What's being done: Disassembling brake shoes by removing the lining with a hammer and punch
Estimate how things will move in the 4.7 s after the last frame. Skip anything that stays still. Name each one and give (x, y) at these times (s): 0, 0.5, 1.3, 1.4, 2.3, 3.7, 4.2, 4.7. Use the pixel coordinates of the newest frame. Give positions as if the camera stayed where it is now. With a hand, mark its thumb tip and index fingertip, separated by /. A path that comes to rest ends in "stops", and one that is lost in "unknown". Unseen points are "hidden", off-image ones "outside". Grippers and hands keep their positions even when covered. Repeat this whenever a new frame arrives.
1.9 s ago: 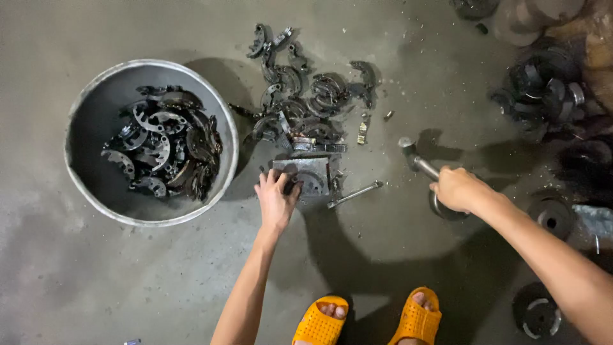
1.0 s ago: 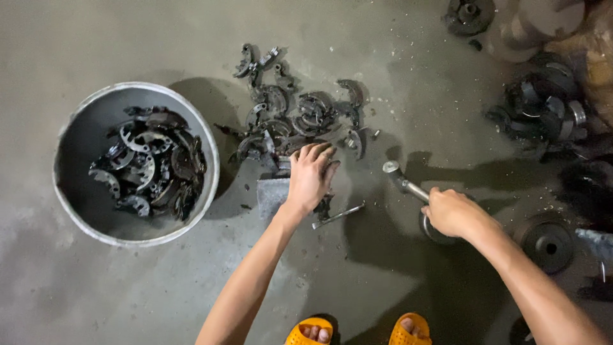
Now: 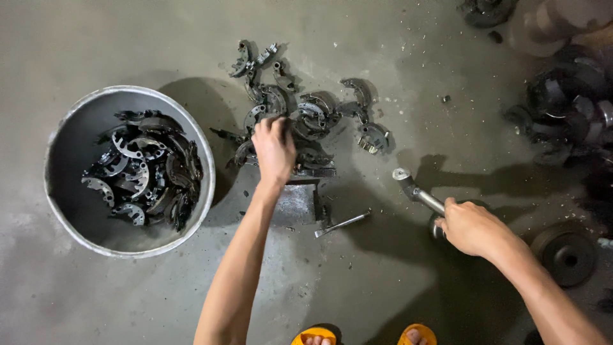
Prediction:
metal hammer: (419, 194) (420, 193) (416, 190) (415, 190) (400, 178) (324, 204) (349, 186) (380, 180)
dark lined brake shoe: (284, 127) (283, 123) (283, 97) (280, 105) (353, 148) stops
dark grey brake shoe: (276, 97) (276, 97) hidden hidden (281, 83) (290, 207) (289, 210) (183, 237)
left hand: (287, 133)/(285, 118) (281, 131)/(281, 117) (283, 114)/(274, 100) (279, 121)/(275, 107) (290, 95)/(293, 84) (299, 219)/(291, 207) (302, 222)/(295, 210) (199, 243)/(188, 228)
right hand: (443, 221)/(455, 223) (444, 219)/(456, 224) (439, 217)/(451, 220) (438, 216)/(447, 219) (424, 211)/(431, 192) (318, 226)/(334, 223) (346, 211)/(356, 219) (383, 204)/(396, 215)

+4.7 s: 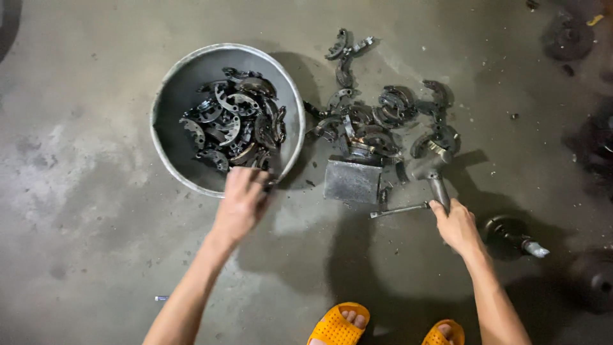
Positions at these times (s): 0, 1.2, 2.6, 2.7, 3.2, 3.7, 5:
metal hammer: (435, 182) (433, 183) (464, 193) (462, 190) (460, 191) (461, 189) (430, 171)
dark grey brake shoe: (264, 180) (205, 104) stops
grey brake shoe with holes: (339, 98) (362, 109) (430, 125) stops
silver-sided brake shoe: hidden hidden (349, 144) (344, 138) (355, 141) (321, 151) (370, 183)
left hand: (272, 191)/(270, 174) (373, 125)/(376, 120) (362, 145)/(350, 141) (361, 140)/(340, 140) (349, 153)/(355, 154) (313, 167)/(314, 163) (359, 190)/(357, 177)
right hand: (433, 205)/(440, 218) (428, 207)/(443, 211) (457, 221)/(470, 231) (456, 219)/(468, 232) (456, 218)/(468, 231) (454, 221)/(466, 232) (430, 197)/(430, 208)

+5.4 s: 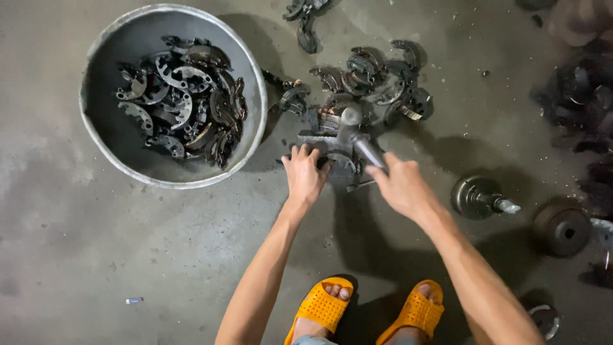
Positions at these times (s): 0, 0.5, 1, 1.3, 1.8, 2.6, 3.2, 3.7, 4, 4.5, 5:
metal hammer: (361, 144) (439, 150) (434, 144) (438, 141) (432, 143) (445, 142) (444, 144) (444, 145) (444, 146) (447, 141) (448, 139)
silver-sided brake shoe: (338, 159) (279, 190) (228, 79) (239, 73) stops
shiny silver brake shoe: outside outside outside outside (349, 8) (154, 143) (171, 140) stops
grey curved brake shoe: (295, 9) (295, 9) (295, 9) (295, 9) (295, 9) (295, 9) (295, 9) outside outside (380, 80) (380, 80)
black curved brake shoe: (306, 35) (306, 35) (306, 35) (306, 35) (306, 35) (306, 35) (306, 35) (306, 35) (306, 35) (306, 35) (324, 38)
left hand: (329, 165)/(319, 162) (272, 204)/(267, 202) (244, 90)/(222, 58) (307, 31)/(307, 3) (339, 20)/(340, 23) (146, 174)/(144, 156) (257, 122)/(258, 87) (296, 0)/outside (318, 8)/(320, 6) (323, 62)/(310, 59) (337, 47)/(323, 36)
right hand: (371, 174)/(382, 166) (447, 176)/(459, 184) (446, 164)/(455, 173) (453, 168)/(465, 175) (450, 168)/(460, 163) (459, 166)/(466, 171) (459, 167)/(467, 176) (453, 174)/(460, 176) (453, 171)/(462, 177) (458, 172)/(471, 163) (461, 164)/(472, 159)

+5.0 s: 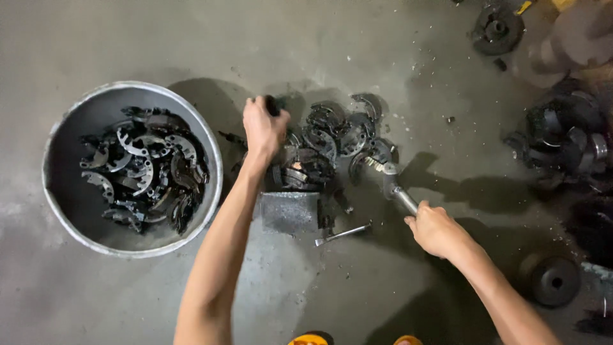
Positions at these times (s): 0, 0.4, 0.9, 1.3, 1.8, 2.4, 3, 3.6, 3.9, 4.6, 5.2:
metal hammer: (399, 194) (402, 193) (354, 212) (320, 209) (320, 214) (355, 199) (422, 196) (410, 183) (410, 177) (412, 177) (361, 178)
black curved brake shoe: (273, 105) (293, 210) (296, 203) (293, 202) (297, 202) (290, 228) (135, 161) (136, 133) stops
dark grey brake shoe: (262, 155) (262, 155) (262, 155) (262, 155) (262, 155) (262, 155) (262, 155) (272, 155) (271, 145) (314, 104) (314, 104)
brake shoe with brown lining: hidden hidden hidden hidden hidden hidden hidden hidden hidden (297, 150) (298, 228)
left hand: (284, 114)/(270, 106) (276, 216)/(285, 203) (296, 233)/(287, 221) (292, 225)/(286, 220) (295, 228)/(288, 222) (284, 253)/(280, 247) (92, 212)/(65, 185) (263, 165)/(260, 156) (274, 160)/(269, 151) (298, 159)/(289, 152) (284, 243)/(277, 241)
right hand: (412, 220)/(426, 211) (410, 226)/(424, 227) (348, 235)/(347, 244) (320, 233)/(325, 225) (310, 236)/(323, 233) (337, 218)/(351, 218) (416, 215)/(420, 223) (416, 210)/(429, 213) (420, 207)/(431, 209) (414, 204)/(427, 207) (350, 205)/(359, 212)

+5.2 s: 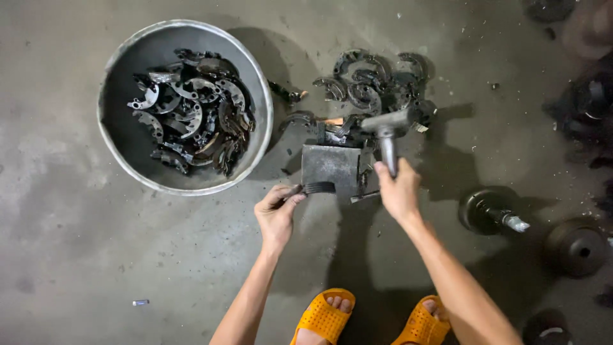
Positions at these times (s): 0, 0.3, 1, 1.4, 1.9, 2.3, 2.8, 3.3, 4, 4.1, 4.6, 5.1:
metal hammer: (387, 140) (409, 155) (358, 149) (367, 154) (374, 163) (444, 262) (454, 272) (460, 258) (454, 226) (451, 218) (472, 235) (471, 229)
slim steel punch: (370, 195) (370, 195) (370, 195) (370, 195) (370, 195) (387, 199) (416, 218) (364, 210) (328, 185) (316, 174) (274, 143) (306, 137)
brake shoe with brown lining: (316, 188) (331, 176) (329, 166) (329, 169) (329, 170) (337, 176) (337, 176) (337, 176) (337, 176) (337, 176) (337, 176) hidden
left hand: (305, 197)/(299, 194) (323, 176)/(315, 175) (323, 171)/(317, 164) (322, 171)/(315, 169) (327, 183)/(314, 182) (365, 219)/(370, 202) (407, 227)/(394, 218) (347, 209)/(346, 209) (337, 207)/(324, 199) (332, 194)/(319, 191) (294, 172)/(295, 162) (323, 165)/(324, 145)
right hand: (373, 167)/(381, 175) (400, 181)/(405, 196) (354, 179)/(365, 178) (365, 179)/(373, 191) (381, 192)/(392, 186) (460, 296)/(466, 295) (465, 306)/(469, 304) (466, 287)/(476, 273) (457, 237)/(462, 226) (456, 231)/(461, 217) (471, 248)/(482, 233) (455, 245)/(465, 232)

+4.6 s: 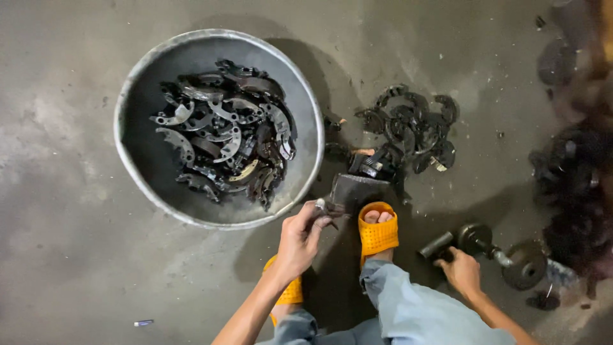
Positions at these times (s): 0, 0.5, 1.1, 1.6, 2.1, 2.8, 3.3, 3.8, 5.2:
metal hammer: (442, 251) (455, 267) (387, 195) (416, 186) (434, 233) (449, 233) (445, 224) (420, 210) (454, 205)
slim steel punch: (323, 208) (354, 196) (351, 207) (359, 212) (372, 222) (357, 210) (359, 204) (364, 203) (349, 200)
left hand: (326, 221)/(330, 211) (354, 209)/(364, 191) (361, 214)/(363, 209) (354, 219)/(365, 214) (353, 228)/(367, 219) (343, 229)/(359, 208) (341, 226)/(360, 203) (354, 225)/(365, 216) (353, 216)/(354, 204)
right hand: (438, 264)/(449, 250) (439, 279)/(447, 265) (391, 216)/(394, 199) (414, 200)/(417, 197) (435, 255)/(430, 240) (449, 249)/(452, 223) (444, 245)/(443, 217) (430, 236)/(420, 207) (456, 233)/(451, 222)

